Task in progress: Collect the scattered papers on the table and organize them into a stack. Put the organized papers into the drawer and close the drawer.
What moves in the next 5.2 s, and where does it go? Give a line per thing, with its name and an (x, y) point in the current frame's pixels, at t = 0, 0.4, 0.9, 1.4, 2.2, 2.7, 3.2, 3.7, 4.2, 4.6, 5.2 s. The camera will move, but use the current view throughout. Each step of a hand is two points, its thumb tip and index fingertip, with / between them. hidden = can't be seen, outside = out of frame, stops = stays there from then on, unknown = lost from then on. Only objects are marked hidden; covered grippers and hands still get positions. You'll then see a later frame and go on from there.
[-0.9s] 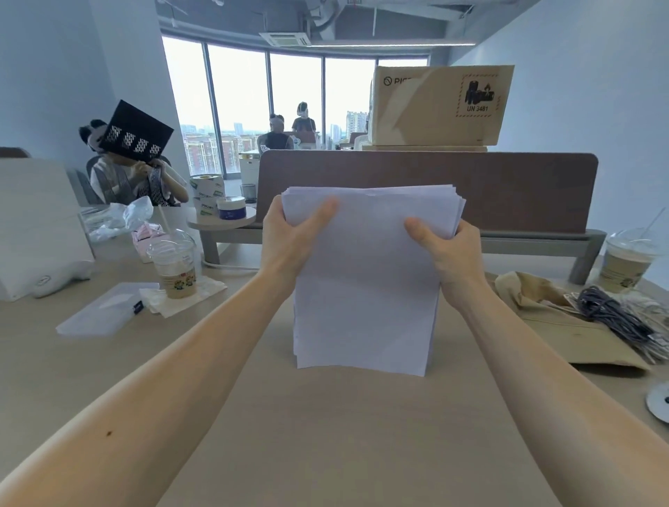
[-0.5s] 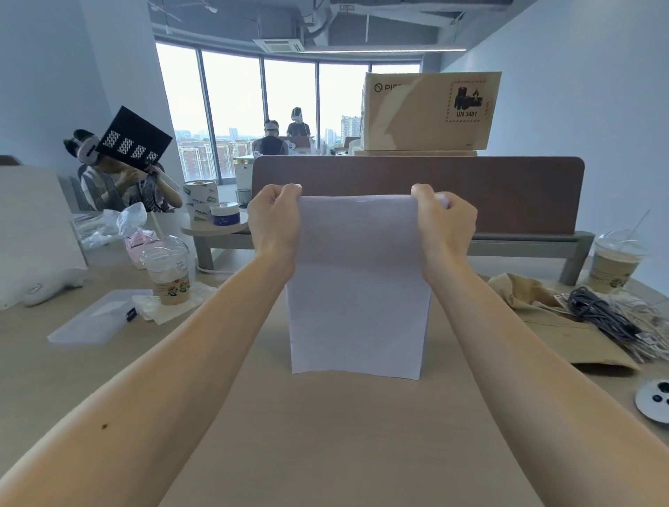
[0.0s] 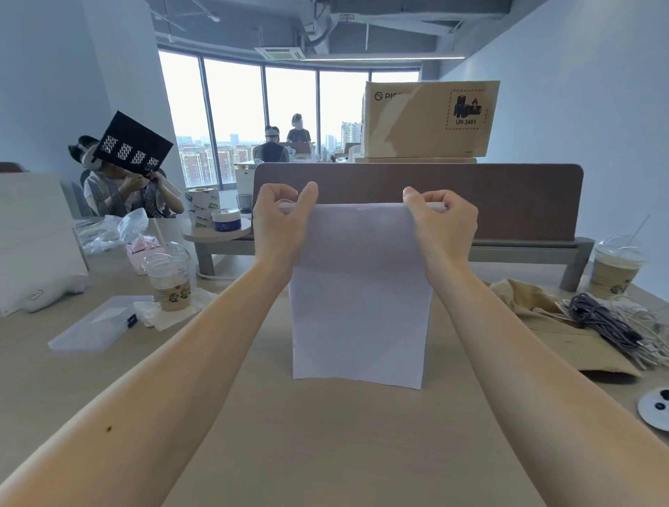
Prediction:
stack of white papers: (360, 293) (359, 293) (357, 280) (354, 294) (309, 300) (128, 360) (63, 374) outside outside outside outside
left hand: (314, 177)/(299, 196) (338, 261)/(323, 244) (332, 271)/(320, 251) (333, 323)/(322, 301) (253, 327)/(256, 320) (62, 422)/(60, 404) (50, 437)/(45, 426) outside outside outside outside
right hand: (411, 186)/(413, 206) (409, 185)/(418, 201) (387, 274)/(391, 264) (381, 313)/(386, 306) (373, 266)/(368, 271) (223, 277)/(219, 270) (134, 267)/(135, 261) (71, 295)/(83, 295) outside outside outside

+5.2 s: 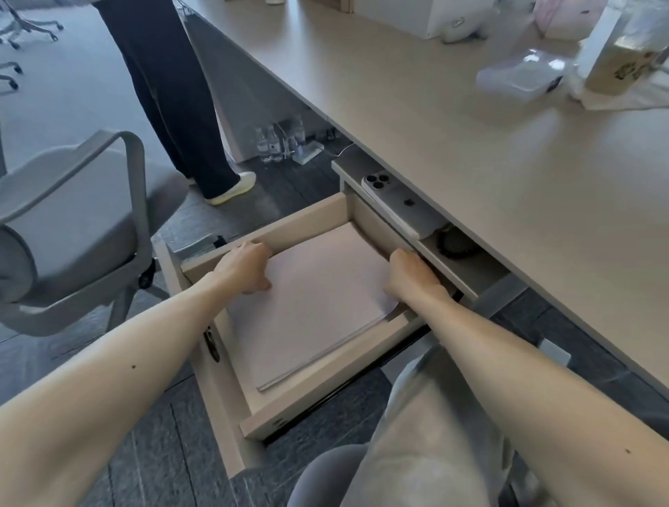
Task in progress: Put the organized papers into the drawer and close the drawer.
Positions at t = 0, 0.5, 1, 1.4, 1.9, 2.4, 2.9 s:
light wooden drawer: (303, 319) (303, 319) (303, 319) (303, 319) (299, 344) (337, 314) (390, 286)
left hand: (267, 285)/(264, 266) (281, 277)/(275, 256) (277, 283)/(279, 270) (222, 247)/(222, 250) (180, 313)/(181, 316) (265, 272)/(260, 279) (352, 248)/(361, 225)
right hand: (402, 279)/(395, 284) (404, 274)/(397, 285) (392, 290)/(385, 294) (275, 279)/(275, 277) (189, 361)/(188, 361) (291, 306)/(283, 293) (394, 291)/(390, 290)

